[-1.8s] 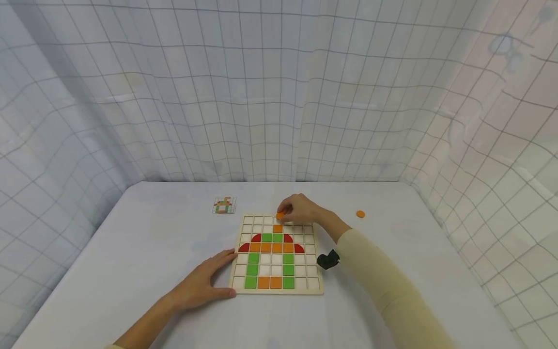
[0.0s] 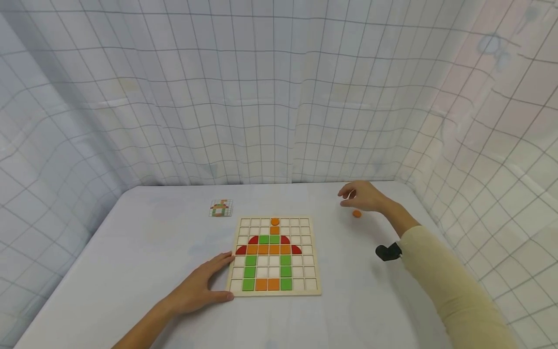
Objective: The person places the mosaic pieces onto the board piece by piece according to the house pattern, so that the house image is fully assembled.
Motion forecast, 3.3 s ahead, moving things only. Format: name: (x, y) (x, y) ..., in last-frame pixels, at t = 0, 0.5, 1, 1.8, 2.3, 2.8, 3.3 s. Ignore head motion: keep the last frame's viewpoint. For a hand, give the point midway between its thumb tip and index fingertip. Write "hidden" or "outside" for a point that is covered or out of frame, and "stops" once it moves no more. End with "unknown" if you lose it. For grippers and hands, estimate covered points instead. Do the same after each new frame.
round orange mosaic piece: (357, 213) (357, 213) (357, 214) (351, 201) (326, 196) (308, 202) (292, 212)
right hand: (332, 201) (345, 209) (348, 214) (341, 202) (317, 198) (298, 204) (283, 213)

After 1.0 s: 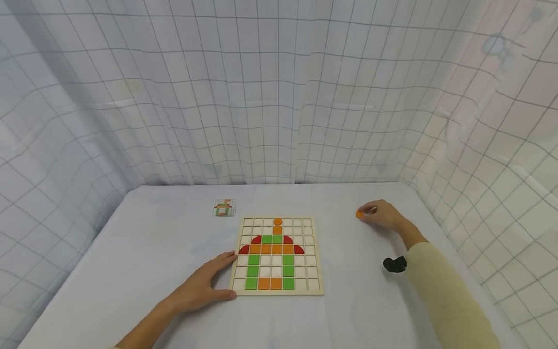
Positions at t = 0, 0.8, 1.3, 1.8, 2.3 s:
round orange mosaic piece: (360, 214) (354, 201) (329, 196) (311, 202) (295, 212)
right hand: (351, 215) (344, 203) (320, 198) (301, 204) (286, 213)

